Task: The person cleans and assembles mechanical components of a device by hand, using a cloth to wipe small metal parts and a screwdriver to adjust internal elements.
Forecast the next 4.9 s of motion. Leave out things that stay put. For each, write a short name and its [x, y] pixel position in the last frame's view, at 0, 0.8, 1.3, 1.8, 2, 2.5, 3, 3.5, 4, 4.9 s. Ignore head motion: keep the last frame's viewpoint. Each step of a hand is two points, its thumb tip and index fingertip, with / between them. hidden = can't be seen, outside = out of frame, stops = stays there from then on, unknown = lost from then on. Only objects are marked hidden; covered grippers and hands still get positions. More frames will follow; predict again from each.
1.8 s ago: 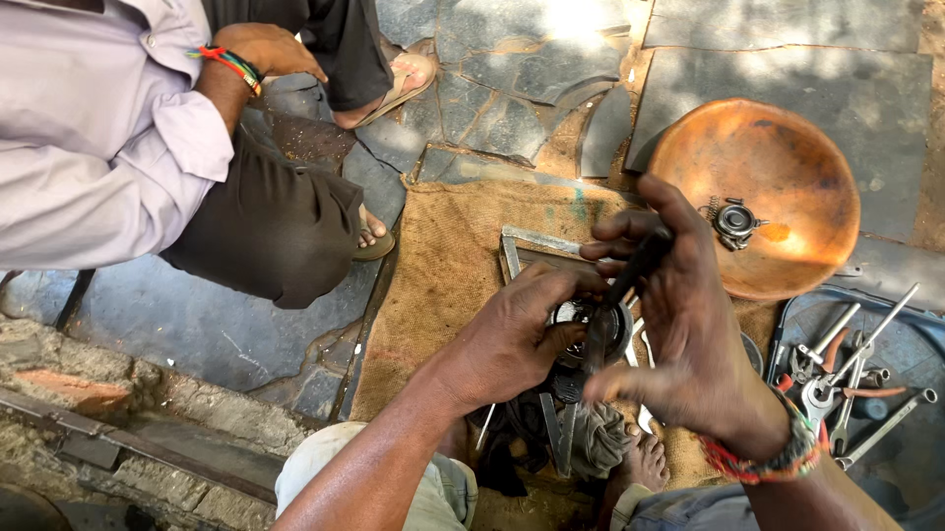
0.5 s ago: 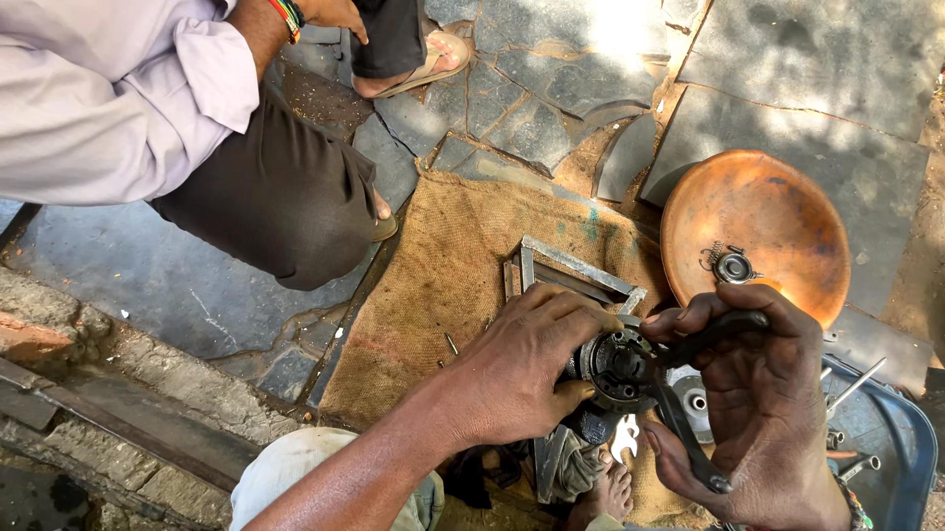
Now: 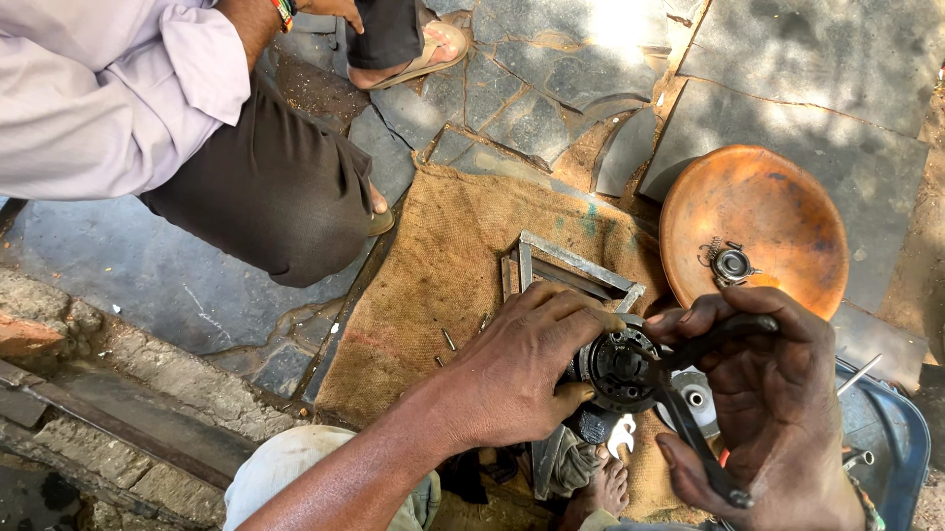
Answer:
black-handled circlip pliers: [672, 375] [662, 377] [655, 378] [656, 385] [674, 370] [665, 368] [669, 371] [660, 373] [653, 378] [781, 351]
round black slotted metal disc: [623, 367] [622, 370] [618, 370] [616, 369] [619, 370] [622, 373] [622, 371] [620, 370] [618, 374] [675, 364]
left hand: [580, 399]/[610, 326] [584, 407]/[617, 326] [580, 404]/[612, 328] [580, 407]/[614, 333] [579, 412]/[609, 338] [584, 415]/[611, 341] [580, 413]/[612, 338] [577, 413]/[613, 339] [578, 416]/[613, 338] [682, 451]/[668, 305]
right hand: [657, 437]/[742, 294] [654, 439]/[731, 301] [642, 438]/[721, 304] [645, 459]/[737, 337] [675, 428]/[781, 288] [646, 432]/[788, 275] [658, 442]/[804, 280] [644, 448]/[813, 281] [643, 423]/[748, 302] [883, 381]/[833, 273]

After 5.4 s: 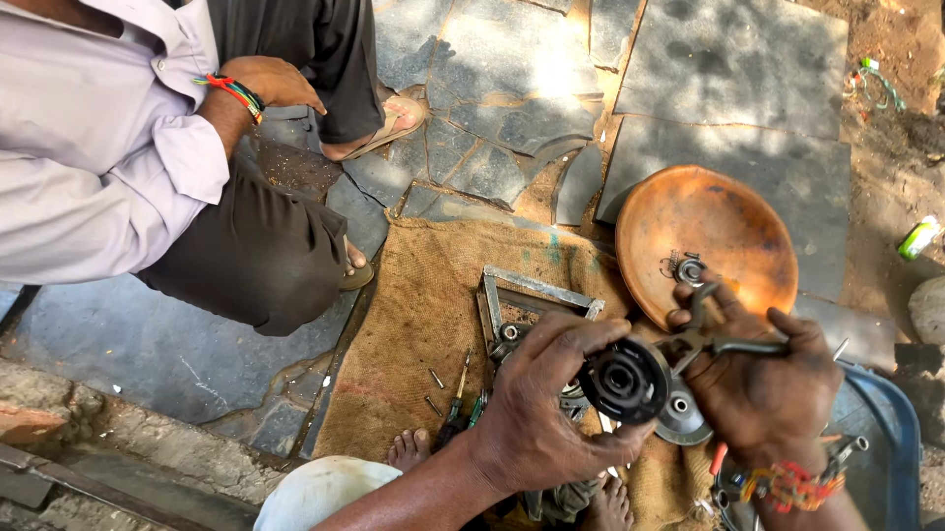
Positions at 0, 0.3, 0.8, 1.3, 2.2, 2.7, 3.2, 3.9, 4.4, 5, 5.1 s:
black-handled circlip pliers: [703, 339] [669, 361] [647, 415] [625, 470] stops
round black slotted metal disc: [623, 379] [611, 377] [589, 372] [586, 371] [591, 423] [612, 401] [628, 383] [601, 362] [582, 345] stops
dark grey wiping cloth: [570, 499] [570, 499] [570, 499] [561, 489] outside hidden [774, 389] [867, 502] [690, 474] [773, 452] [817, 498]
left hand: [641, 425]/[618, 326] [634, 415]/[612, 324] [611, 408]/[588, 329] [611, 410]/[587, 325] [541, 378]/[590, 363] [567, 353]/[665, 352] [569, 313]/[658, 342] [523, 296]/[630, 306] [527, 306]/[596, 297] [524, 297]/[632, 295] [523, 303]/[628, 297]
right hand: [782, 307]/[702, 271] [681, 331]/[680, 312] [612, 473]/[613, 432] [575, 473]/[557, 441] [865, 496]/[810, 414] [630, 400]/[641, 388] [684, 301]/[708, 290] [692, 337]/[711, 311] [586, 385]/[592, 371] [620, 368]/[640, 306] [602, 392]/[623, 335]

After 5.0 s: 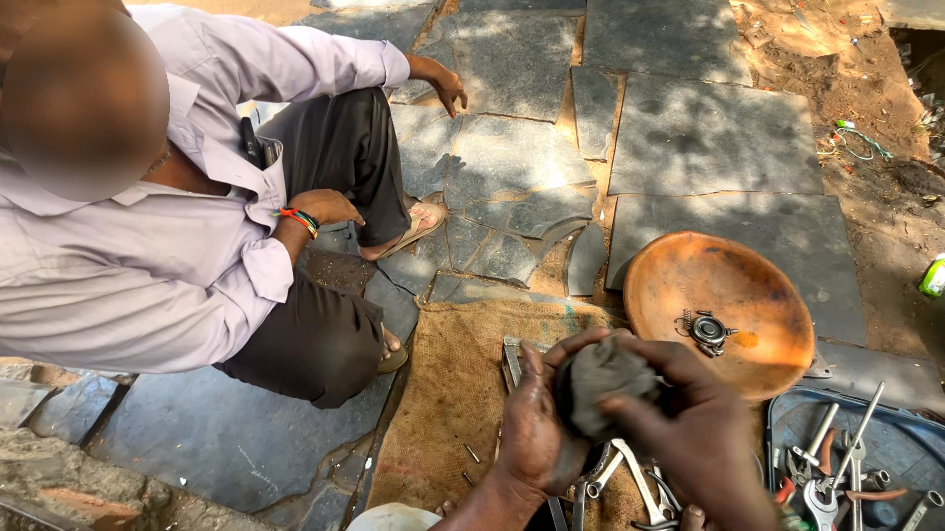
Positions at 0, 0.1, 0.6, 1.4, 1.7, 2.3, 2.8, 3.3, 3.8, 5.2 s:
round black slotted metal disc: [567, 386] [565, 385] [557, 378] [559, 376] [562, 378] [564, 376] [567, 387] [570, 397] [573, 408] hidden
dark grey wiping cloth: [608, 386] [598, 389] [729, 438] [680, 405] [670, 399] [662, 447] [583, 431] [596, 404] [606, 425] [580, 407]
left hand: [514, 345]/[599, 334] [513, 349]/[598, 336] [468, 326]/[582, 324] [475, 325]/[582, 324] [477, 327]/[584, 325] [488, 326]/[585, 320] [519, 332]/[581, 345] [502, 345]/[617, 330] [511, 347]/[608, 340] [514, 362]/[606, 371]
right hand: [606, 399]/[616, 345] [589, 419]/[596, 367] [706, 389]/[698, 359] [673, 385]/[668, 359] [673, 380]/[668, 332] [655, 396]/[651, 372] [586, 433]/[580, 389] [592, 434]/[588, 411] [599, 384]/[611, 365] [576, 453]/[562, 424]

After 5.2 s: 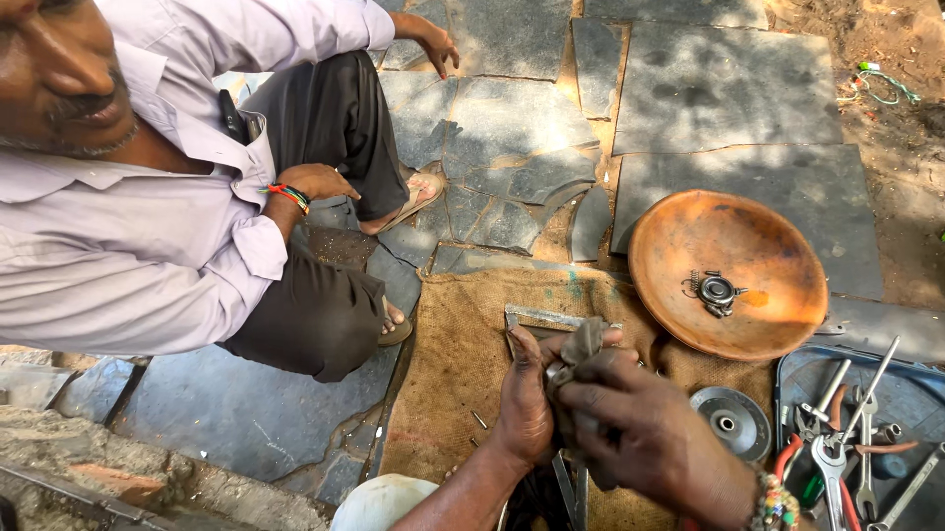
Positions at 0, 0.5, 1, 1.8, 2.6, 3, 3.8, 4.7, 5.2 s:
round black slotted metal disc: hidden [566, 383] [552, 367] [540, 375] [550, 376] [551, 381] hidden [577, 402] [566, 386]
dark grey wiping cloth: [579, 376] [588, 387] [615, 394] [615, 400] [591, 410] [649, 434] [578, 406] [621, 401] [627, 384]
left hand: [510, 334]/[607, 339] [518, 324]/[615, 335] [459, 310]/[583, 292] [455, 315]/[566, 305] [472, 315]/[577, 316] [468, 315]/[579, 322] [506, 334]/[619, 348] [531, 341]/[617, 341] [482, 312]/[608, 315]
right hand: [575, 422]/[560, 395] [590, 402]/[581, 368] [615, 389]/[616, 359] [619, 388]/[619, 360] [573, 423]/[573, 394] [633, 436]/[620, 412] [561, 431]/[562, 401] [616, 371]/[617, 357] [632, 359]/[636, 334]

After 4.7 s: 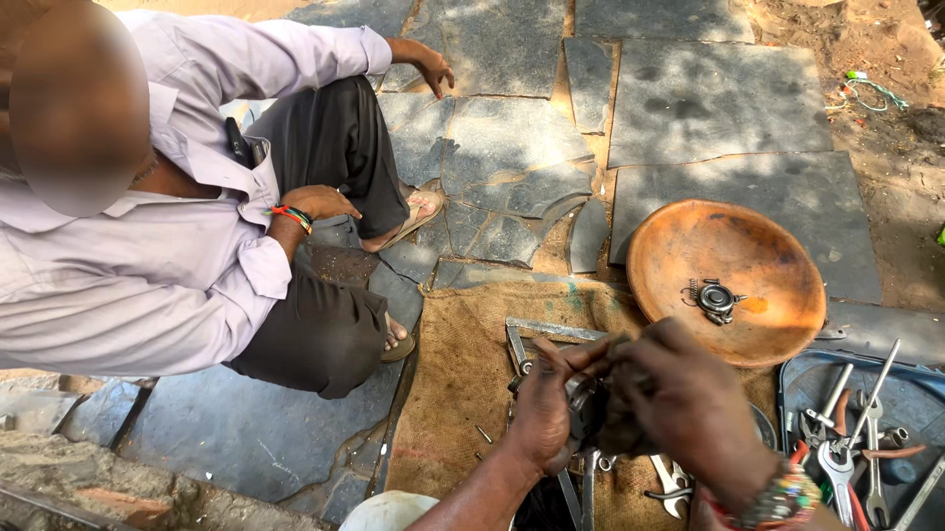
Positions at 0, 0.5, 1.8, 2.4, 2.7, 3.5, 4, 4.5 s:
round black slotted metal disc: [580, 407] [568, 392] [575, 379] [599, 410] [604, 417] [593, 399] [571, 369] [576, 378]
dark grey wiping cloth: [623, 406] [628, 388] [654, 386] [677, 371] [625, 405] [635, 384] [617, 464] [611, 411]
left hand: [533, 347]/[619, 346] [483, 320]/[607, 320] [551, 336]/[582, 342] [585, 356]/[617, 376] [656, 447]/[636, 449] [584, 370]/[618, 349] [539, 348]/[579, 316] [585, 366]/[612, 325]
right hand: [618, 375]/[618, 361] [632, 363]/[635, 339] [690, 354]/[686, 333] [676, 332]/[681, 310] [632, 403]/[625, 376] [630, 384]/[637, 374] [599, 453]/[601, 433] [613, 382]/[613, 358]

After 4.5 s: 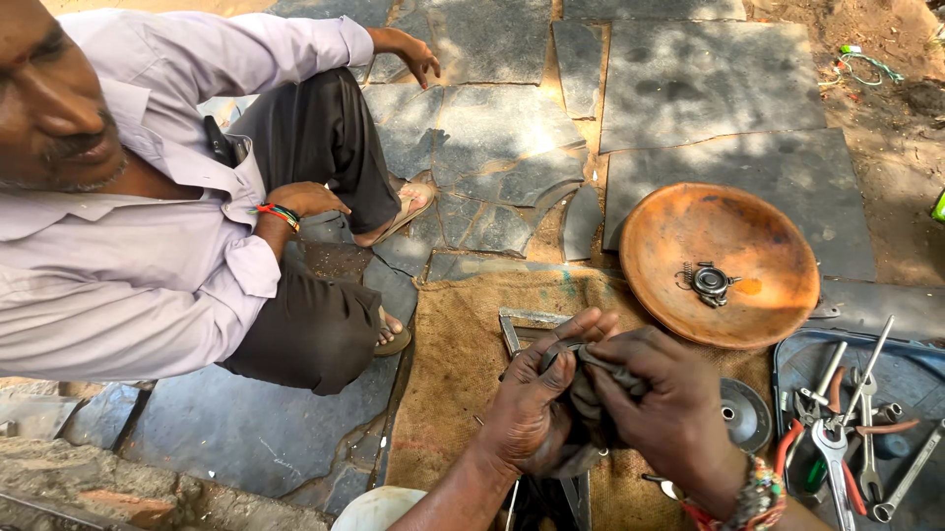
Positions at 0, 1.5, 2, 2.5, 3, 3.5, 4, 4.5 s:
round black slotted metal disc: [558, 369] [568, 371] [573, 376] [562, 369] [557, 365] [538, 355] [589, 381] [700, 314]
dark grey wiping cloth: [594, 401] [605, 403] [601, 408] [592, 424] [616, 477] [581, 416] [595, 469] [620, 496]
left hand: [565, 357]/[593, 315] [525, 330]/[587, 331] [541, 349]/[593, 345] [541, 350]/[569, 344] [501, 324]/[560, 330] [496, 321]/[536, 322] [549, 340]/[605, 335] [579, 519]/[604, 499]
right hand: [595, 371]/[595, 347] [598, 391]/[602, 371] [587, 389]/[590, 367] [571, 419]/[572, 395] [605, 421]/[596, 406] [556, 414]/[560, 402] [610, 397]/[589, 393] [714, 322]/[701, 332]

